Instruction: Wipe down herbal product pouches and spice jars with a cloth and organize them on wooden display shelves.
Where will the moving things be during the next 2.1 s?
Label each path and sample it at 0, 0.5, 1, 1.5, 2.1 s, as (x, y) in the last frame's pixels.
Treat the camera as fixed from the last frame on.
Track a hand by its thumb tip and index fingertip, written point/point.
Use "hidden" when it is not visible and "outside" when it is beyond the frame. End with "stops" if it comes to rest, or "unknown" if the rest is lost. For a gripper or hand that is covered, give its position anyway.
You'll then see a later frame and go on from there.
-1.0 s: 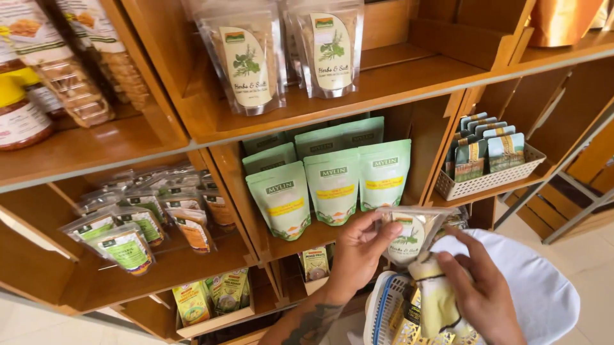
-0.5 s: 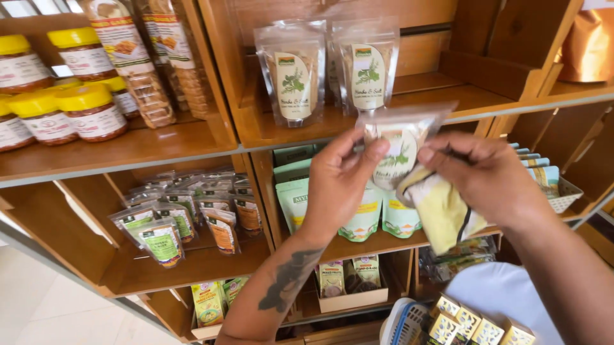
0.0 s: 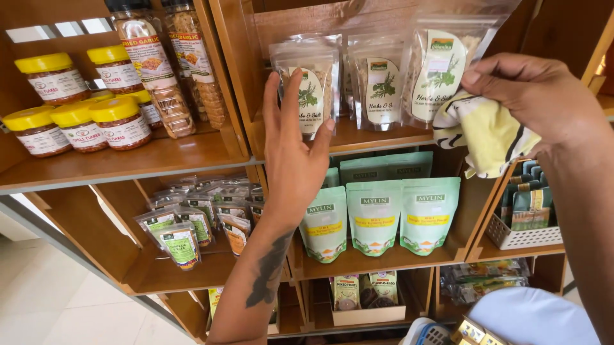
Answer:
clear Herbs & Salt pouch: (443, 69) (430, 87) (430, 87) (427, 94) (365, 103)
yellow patterned cloth: (487, 132) (477, 136) (482, 133) (479, 141) (408, 151)
left hand: (328, 125)/(302, 75) (331, 130)/(322, 83) (375, 131)/(372, 73) (378, 133)/(386, 91) (328, 141)/(316, 92)
right hand: (474, 79)/(469, 73) (460, 92)/(453, 88) (461, 90)/(454, 86) (457, 98)/(450, 93) (391, 108)/(387, 102)

